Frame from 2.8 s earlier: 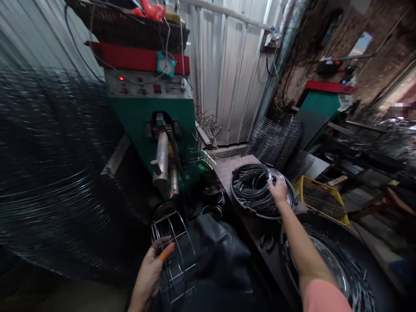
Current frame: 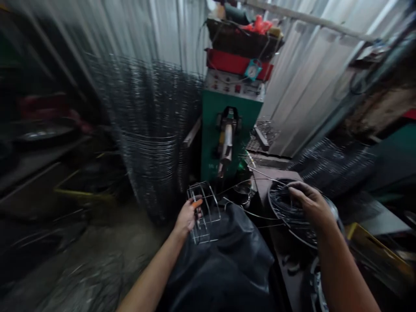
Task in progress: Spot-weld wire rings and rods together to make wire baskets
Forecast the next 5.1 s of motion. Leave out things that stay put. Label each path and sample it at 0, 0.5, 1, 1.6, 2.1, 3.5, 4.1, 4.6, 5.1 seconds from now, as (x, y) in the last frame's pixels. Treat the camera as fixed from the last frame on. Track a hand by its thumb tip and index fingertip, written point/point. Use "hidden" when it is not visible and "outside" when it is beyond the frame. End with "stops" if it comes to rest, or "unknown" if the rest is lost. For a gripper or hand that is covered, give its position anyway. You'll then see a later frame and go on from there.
round wire basket frame: (204, 212) (198, 215) (199, 217) (198, 214) (202, 204) (210, 192) stops
curved wire handle loop: (263, 196) (229, 219) (226, 222) (230, 198) (224, 199) (226, 193) stops
left hand: (203, 201)/(201, 197) (182, 198)/(194, 202) (199, 204)/(196, 208) (195, 205)/(192, 207) (205, 192)/(201, 195) (212, 179)/(208, 181) stops
right hand: (288, 189)/(285, 188) (246, 209)/(244, 208) (247, 213)/(243, 214) (252, 187)/(248, 185) (238, 186)/(235, 186) (236, 178)/(234, 179) (236, 178)/(234, 179) (237, 179)/(234, 178) (251, 189)/(247, 188)

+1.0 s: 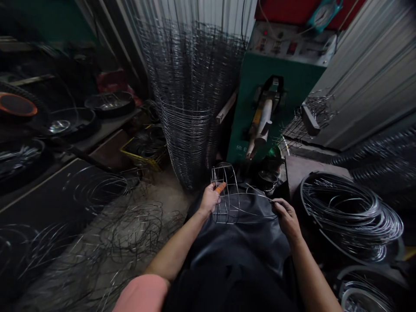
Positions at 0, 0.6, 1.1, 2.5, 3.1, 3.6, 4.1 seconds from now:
round wire basket frame: (225, 194) (225, 191) (229, 183) (238, 173) stops
curved wire handle loop: (250, 205) (258, 183) (251, 183) (254, 178) stops
left hand: (226, 183)/(223, 185) (223, 183)/(220, 183) (234, 172)/(229, 174) (242, 160)/(237, 162) stops
right hand: (275, 202)/(270, 203) (287, 176)/(282, 174) (270, 173)/(267, 172) (268, 164)/(265, 164) (268, 164)/(265, 165) (269, 165)/(265, 164) (282, 179)/(278, 177)

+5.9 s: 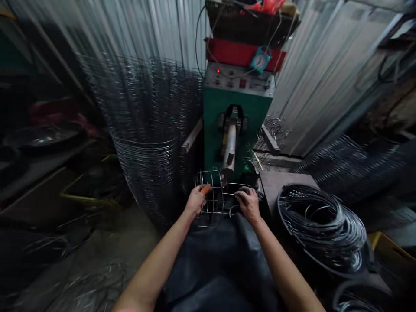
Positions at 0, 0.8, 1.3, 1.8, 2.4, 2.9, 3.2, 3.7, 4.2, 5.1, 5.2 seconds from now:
round wire basket frame: (209, 198) (210, 199) (211, 197) (212, 196) (212, 197) (211, 196) (203, 216) (204, 263) (218, 242) (220, 219) (218, 217)
curved wire handle loop: (233, 196) (231, 198) (232, 196) (231, 195) (232, 196) (231, 195) (231, 210) (247, 209) (256, 217) (247, 201) (246, 201)
left hand: (213, 187)/(209, 186) (214, 184)/(211, 187) (214, 181)/(210, 184) (215, 180)/(210, 183) (216, 179)/(211, 183) (215, 183)/(210, 186) (202, 207)/(198, 208) (176, 227)/(181, 231) (194, 219)/(212, 223) (222, 214)/(212, 202) (220, 211)/(211, 201)
right hand: (238, 196)/(235, 195) (236, 193)/(234, 192) (236, 189)/(234, 189) (236, 186)/(234, 187) (236, 186)/(234, 187) (236, 190)/(234, 191) (250, 213)/(247, 206) (249, 246)/(250, 229) unknown

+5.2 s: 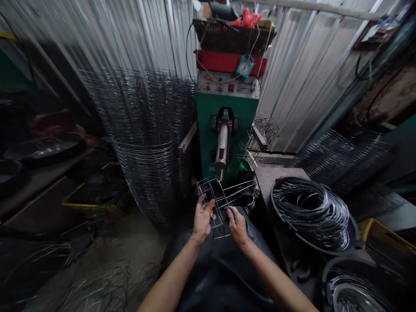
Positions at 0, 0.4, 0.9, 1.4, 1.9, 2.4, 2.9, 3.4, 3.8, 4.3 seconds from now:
round wire basket frame: (214, 207) (210, 203) (212, 198) (212, 198) (213, 198) (212, 197) (211, 194) (211, 193) (211, 191) (210, 194)
curved wire handle loop: (239, 191) (229, 191) (228, 188) (229, 188) (229, 187) (229, 187) (227, 184) (227, 185) (227, 187) (227, 190)
left hand: (215, 200)/(207, 194) (209, 194)/(203, 192) (211, 187)/(205, 189) (211, 184)/(206, 188) (212, 184)/(206, 187) (211, 184)/(206, 187) (211, 182)/(205, 185) (209, 180)/(204, 183) (209, 178)/(205, 182) (209, 181)/(204, 184)
right hand: (230, 210)/(225, 210) (229, 184)/(229, 181) (228, 179)/(229, 182) (228, 177)/(229, 180) (228, 182)/(229, 181) (232, 183)/(236, 186) (228, 180)/(233, 183) stops

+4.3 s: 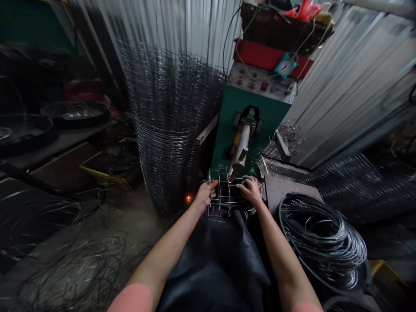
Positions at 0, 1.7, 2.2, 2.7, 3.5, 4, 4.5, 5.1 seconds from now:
round wire basket frame: (218, 194) hidden hidden (220, 297) (213, 287) (214, 283) (212, 268) (213, 266)
curved wire handle loop: (237, 194) (249, 205) (244, 204) (237, 202) (222, 213) (222, 211) (222, 203) (223, 202)
right hand: (238, 182)/(242, 188) (258, 216)/(257, 208) unknown

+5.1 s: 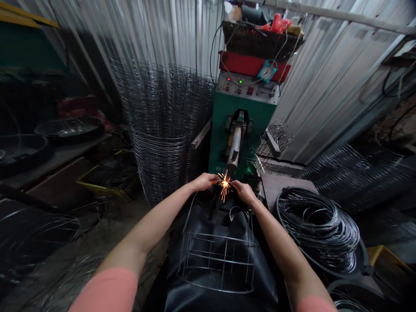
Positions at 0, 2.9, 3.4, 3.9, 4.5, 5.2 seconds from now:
round wire basket frame: (217, 262) hidden hidden (200, 245) (196, 235) (205, 221)
curved wire handle loop: (221, 200) hidden hidden (229, 221) (225, 210) (224, 195)
small metal hook piece: hidden hidden hidden (336, 290) (231, 212) (233, 202)
right hand: (233, 185)/(230, 184) outside outside (330, 287)/(324, 281) (236, 212)/(235, 218) (232, 191)/(230, 198)

